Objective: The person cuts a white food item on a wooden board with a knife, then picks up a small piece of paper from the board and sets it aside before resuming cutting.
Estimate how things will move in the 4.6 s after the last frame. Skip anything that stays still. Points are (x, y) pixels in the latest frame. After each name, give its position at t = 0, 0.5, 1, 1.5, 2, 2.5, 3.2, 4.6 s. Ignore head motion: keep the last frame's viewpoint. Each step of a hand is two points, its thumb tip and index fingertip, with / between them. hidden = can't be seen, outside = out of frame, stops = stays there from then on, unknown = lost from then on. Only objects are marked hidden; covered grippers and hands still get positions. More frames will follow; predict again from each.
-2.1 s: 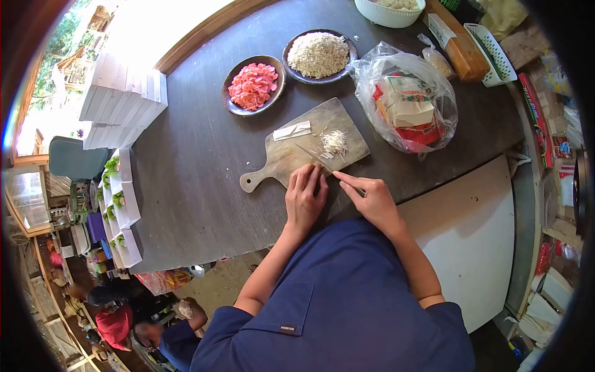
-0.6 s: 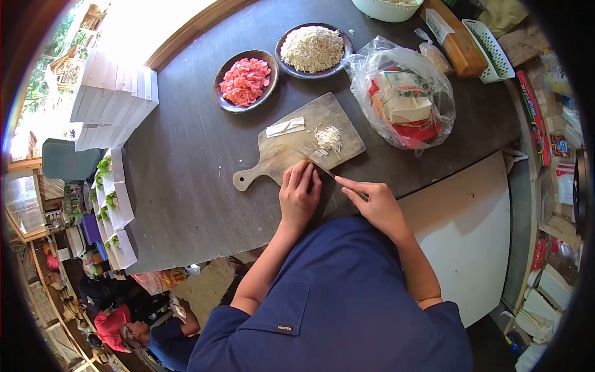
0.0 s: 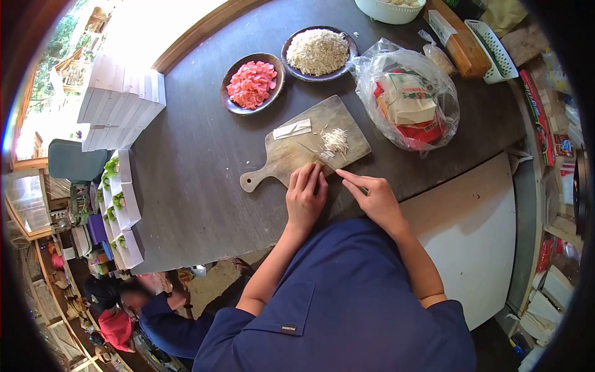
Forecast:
green-handled knife: (332, 168) (337, 177) (336, 176) (344, 164) (346, 168) (346, 176) (343, 178) (332, 168)
right hand: (344, 184)/(338, 169) (351, 193)/(343, 178) (351, 191)/(343, 176) (357, 183)/(350, 168) (350, 179)/(351, 166) (353, 187)/(365, 193) (354, 189)/(366, 204) (343, 178)/(360, 194)

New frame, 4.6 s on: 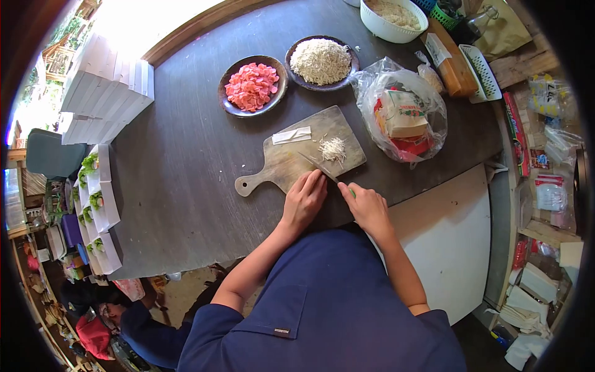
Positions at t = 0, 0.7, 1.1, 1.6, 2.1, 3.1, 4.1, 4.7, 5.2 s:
green-handled knife: (329, 175) (342, 186) (335, 178) (342, 186) (333, 174) (341, 183) (342, 187) (332, 178) (344, 187)
right hand: (341, 185)/(354, 200) (350, 192)/(365, 211) (342, 186)/(356, 203) (349, 192)/(364, 211) (339, 182)/(357, 201) (349, 189)/(364, 210) (348, 192)/(365, 212) (339, 185)/(356, 203) (350, 193)/(366, 212)

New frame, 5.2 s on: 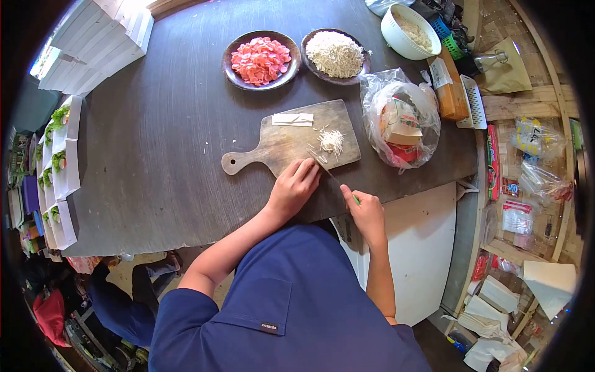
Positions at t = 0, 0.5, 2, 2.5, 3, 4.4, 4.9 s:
green-handled knife: (336, 180) (337, 172) (326, 167) (335, 182) (334, 177) (333, 172) (336, 182)
right hand: (343, 187)/(353, 208) (341, 177)/(347, 199) (332, 173)/(340, 193) (343, 187)/(352, 209) (341, 182)/(349, 204) (337, 178)/(343, 200) (343, 187)/(351, 209)

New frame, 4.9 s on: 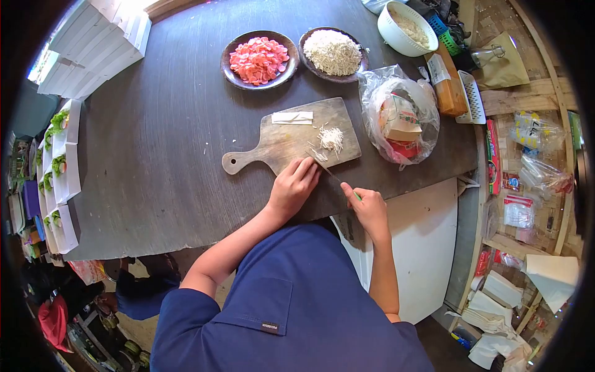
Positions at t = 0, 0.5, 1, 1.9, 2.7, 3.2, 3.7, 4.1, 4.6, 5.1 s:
green-handled knife: (337, 179) (332, 175) (338, 180) (337, 180) (337, 181) (336, 180) (334, 179) (336, 181) (325, 172) (331, 175)

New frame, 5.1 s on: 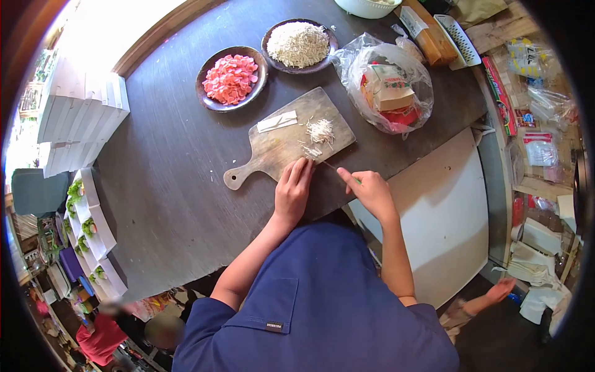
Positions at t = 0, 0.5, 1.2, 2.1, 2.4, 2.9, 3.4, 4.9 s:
green-handled knife: (332, 166) (310, 183) (308, 181) (300, 170) (310, 181) (304, 173) (307, 179) (308, 179)
left hand: (311, 173)/(310, 160) (286, 182)/(289, 170) (284, 183)/(287, 168) (287, 178)/(288, 168) stops
right hand: (340, 169)/(352, 191) (316, 189)/(331, 209) (313, 188)/(333, 206) (306, 178)/(321, 199) (315, 189)/(332, 207) (310, 183)/(327, 202) (312, 186)/(330, 205) (314, 188)/(333, 207)

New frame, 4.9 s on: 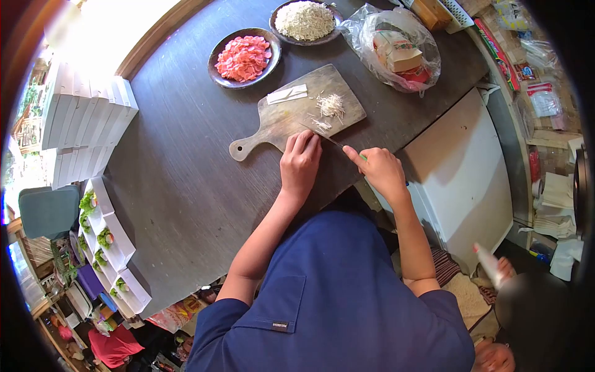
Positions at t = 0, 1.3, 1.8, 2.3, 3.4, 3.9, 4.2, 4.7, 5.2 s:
green-handled knife: (337, 143) (326, 129) (328, 137) (329, 136) (336, 137) (334, 140) (336, 128) (352, 134) (348, 134)
right hand: (345, 150)/(365, 171) (336, 130)/(355, 148) (338, 140)/(361, 152) (340, 137)/(362, 151) (348, 137)/(368, 150) (345, 145)/(362, 156) (344, 129)/(360, 144) (362, 137)/(359, 128) (377, 144)/(349, 131)

